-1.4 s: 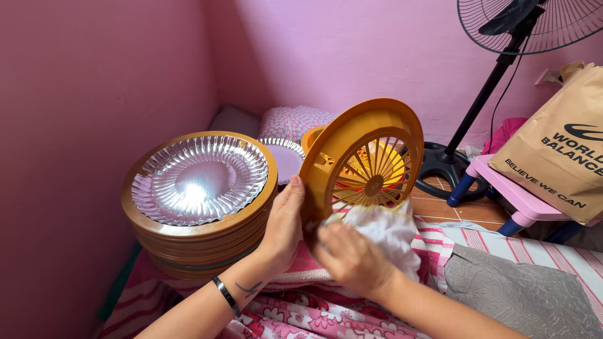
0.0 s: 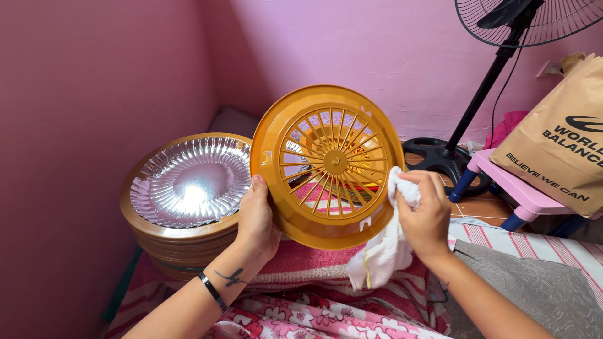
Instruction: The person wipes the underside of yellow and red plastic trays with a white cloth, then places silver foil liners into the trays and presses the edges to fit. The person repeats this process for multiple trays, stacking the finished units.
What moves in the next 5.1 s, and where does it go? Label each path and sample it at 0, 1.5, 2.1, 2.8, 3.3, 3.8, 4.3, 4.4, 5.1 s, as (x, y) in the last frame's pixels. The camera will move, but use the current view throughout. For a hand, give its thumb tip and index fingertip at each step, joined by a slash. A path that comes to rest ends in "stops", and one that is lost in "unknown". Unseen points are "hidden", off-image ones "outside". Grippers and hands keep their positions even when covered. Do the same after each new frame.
mustard-yellow plastic tray: (332, 165) (357, 214) (356, 217) (365, 120) (416, 143) (440, 133) (436, 137) (429, 144) (390, 163)
white cloth: (388, 235) (401, 232) (391, 231) (360, 232) (371, 246) stops
silver foil liner: (278, 157) (278, 157) (278, 157) (278, 157) (278, 157) (273, 158) (263, 129) (277, 109) (382, 176)
left hand: (255, 175)/(279, 170) (305, 188)/(317, 198) (312, 192)/(318, 209) (322, 168)/(314, 163) (324, 152)/(332, 135) (288, 178)/(289, 182) (278, 148)/(277, 139) (296, 132)/(294, 117) (363, 229)/(371, 203)
right hand: (397, 192)/(404, 178) (401, 181)/(411, 167) (383, 181)/(388, 163) (362, 240)/(355, 219) (442, 175)/(440, 162) (453, 173)/(455, 159) (449, 175)/(449, 163) (452, 175)/(443, 166) (421, 192)/(418, 184)

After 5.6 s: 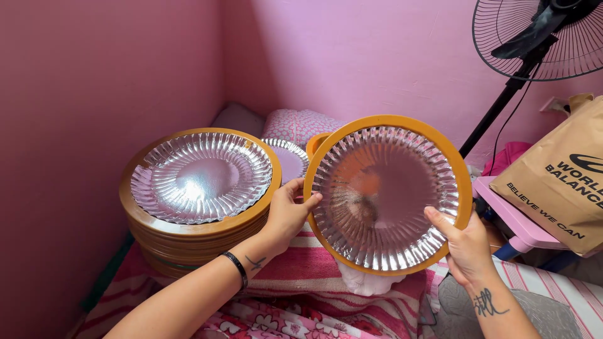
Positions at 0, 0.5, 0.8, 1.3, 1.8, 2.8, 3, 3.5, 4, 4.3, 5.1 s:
mustard-yellow plastic tray: (388, 194) (386, 194) (396, 202) (387, 205) (362, 239) (381, 220) (387, 209) (358, 255) (356, 260) (357, 266) (363, 275)
silver foil liner: (384, 198) (392, 202) (395, 206) (387, 227) (368, 253) (382, 221) (388, 210) (359, 257) (357, 264) (357, 270) (360, 278)
left hand: (321, 195)/(318, 185) (323, 203)/(312, 194) (329, 208)/(317, 188) (331, 197)/(316, 176) (345, 200)/(331, 181) (328, 199)/(319, 183) (328, 205)/(316, 182) (339, 198)/(338, 199) (349, 205)/(340, 203) (345, 204)/(337, 212) (348, 212)/(340, 225)
right hand: (432, 212)/(436, 198) (434, 205)/(449, 193) (436, 206)/(462, 196) (436, 215)/(453, 181) (409, 229)/(424, 184) (432, 205)/(458, 189) (442, 205)/(452, 193) (403, 224)/(393, 204) (394, 231)/(376, 220) (369, 238)/(356, 222) (353, 235)/(362, 232)

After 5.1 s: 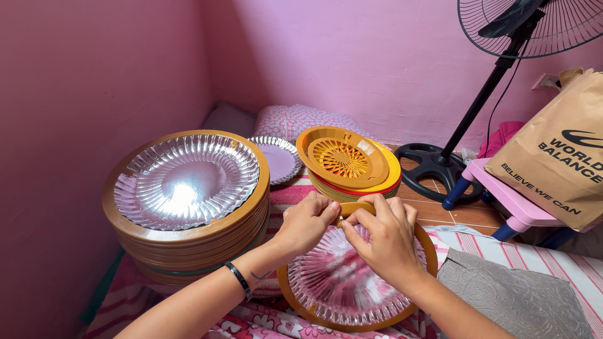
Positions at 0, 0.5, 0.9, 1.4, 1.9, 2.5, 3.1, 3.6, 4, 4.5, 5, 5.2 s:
mustard-yellow plastic tray: (356, 266) (353, 274) (359, 276) (349, 254) (356, 262) (356, 256) (349, 258) (346, 253) (339, 252) (355, 217) (362, 222) (362, 224)
silver foil liner: (353, 270) (350, 279) (356, 281) (348, 260) (354, 265) (355, 261) (349, 262) (346, 258) (338, 255) (355, 218) (361, 223) (362, 225)
left hand: (338, 205)/(331, 219) (335, 205)/(335, 218) (338, 205)/(330, 211) (343, 214)/(339, 197) (339, 219)/(340, 203) (345, 219)/(348, 199) (340, 215)/(336, 196) (340, 206)/(340, 187) (336, 195)/(326, 188) (315, 185)/(305, 173) (311, 190)/(298, 187) (311, 198)/(309, 181)
right hand: (344, 228)/(353, 224) (343, 231)/(351, 224) (344, 228)/(361, 214) (362, 211)/(372, 187) (359, 215)/(367, 208) (366, 212)/(373, 209) (358, 211)/(370, 207) (366, 204)/(378, 202) (367, 201)/(378, 197) (409, 185)/(418, 187) (412, 190)/(423, 183) (411, 192)/(421, 186)

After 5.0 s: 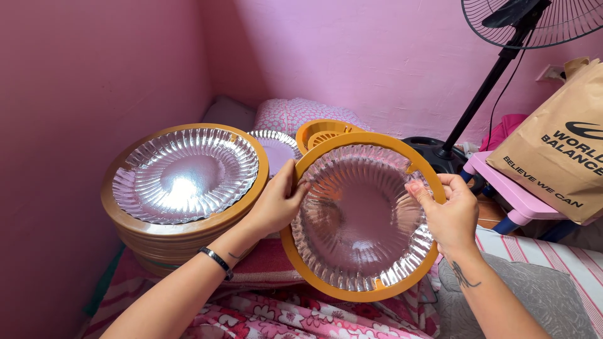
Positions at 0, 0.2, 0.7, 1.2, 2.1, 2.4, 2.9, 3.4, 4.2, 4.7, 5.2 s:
mustard-yellow plastic tray: (363, 217) (363, 219) (342, 236) (347, 245) (340, 222) (368, 182) (358, 170) (366, 226) (354, 243) (359, 252) (356, 246)
silver foil liner: (362, 218) (363, 220) (341, 239) (347, 245) (338, 224) (366, 183) (357, 173) (367, 224) (356, 244) (359, 253) (358, 246)
left hand: (312, 185)/(298, 181) (311, 192)/(310, 176) (322, 176)/(310, 170) (322, 186)/(318, 169) (311, 159)/(298, 156) (307, 164)/(305, 154) (299, 169)/(295, 164) (319, 191)/(314, 180) (319, 195)/(316, 176) (323, 198)/(320, 183) (322, 190)/(319, 171)
right hand: (414, 185)/(425, 178) (412, 187)/(423, 181) (390, 194)/(392, 179) (387, 190)/(396, 186) (384, 196)/(397, 179) (424, 177)/(431, 170) (436, 179)/(424, 166) (423, 187)/(442, 166) (401, 200)/(407, 178) (419, 185)/(410, 177) (417, 182)/(420, 168)

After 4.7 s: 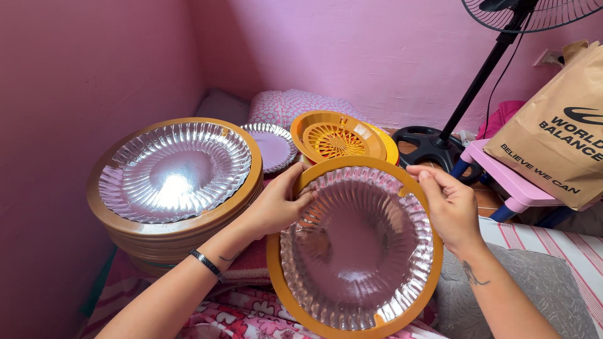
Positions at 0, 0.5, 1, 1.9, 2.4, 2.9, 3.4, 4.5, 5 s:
mustard-yellow plastic tray: (354, 247) (352, 241) (207, 139) (172, 175) stops
white cloth: (355, 258) (355, 258) (355, 258) (353, 238) (368, 224) (413, 168) (386, 198) (405, 200) (352, 223)
silver foil liner: (355, 248) (354, 241) (208, 137) (173, 170) stops
mustard-yellow plastic tray: (337, 142) (337, 142) (337, 142) (336, 144) (336, 136) (366, 116) (324, 125) (317, 144) (315, 139)
left hand: (317, 193)/(313, 178) (315, 185)/(312, 166) (135, 148)/(117, 124) (307, 149)/(305, 144) (315, 152)/(295, 145) (329, 165)/(331, 161) (291, 176)/(315, 176) (297, 179)/(306, 179) (293, 184)/(316, 185)
right hand: (415, 176)/(406, 169) (412, 173)/(415, 159) (287, 139)/(298, 118) (349, 257)/(342, 219) (358, 242)/(354, 229) (385, 180)/(414, 147) (369, 200)/(371, 175) (381, 205)/(371, 183) (351, 228)/(334, 204)

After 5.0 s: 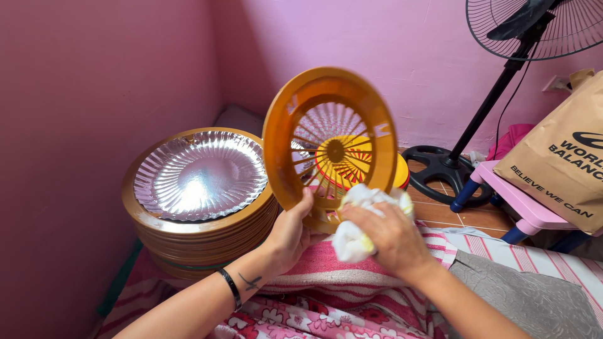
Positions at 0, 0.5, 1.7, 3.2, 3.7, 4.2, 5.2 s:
white cloth: (367, 220) (362, 269) (386, 199) (413, 201) (391, 203) (412, 200) (381, 209)
mustard-yellow plastic tray: (333, 151) (347, 151) (323, 144) (336, 144) (325, 145) (338, 147) (326, 150)
left hand: (309, 191)/(329, 193) (312, 190)/(328, 184) (301, 179)/(324, 174) (311, 185)/(337, 187) (309, 185)/(336, 188) (321, 190)/(336, 192) (302, 180)/(331, 181)
right hand: (361, 233)/(347, 210) (353, 279)/(340, 256) (368, 229)/(349, 201) (387, 210)/(375, 180) (371, 215)/(359, 185) (387, 209)/(377, 190) (375, 224)/(362, 195)

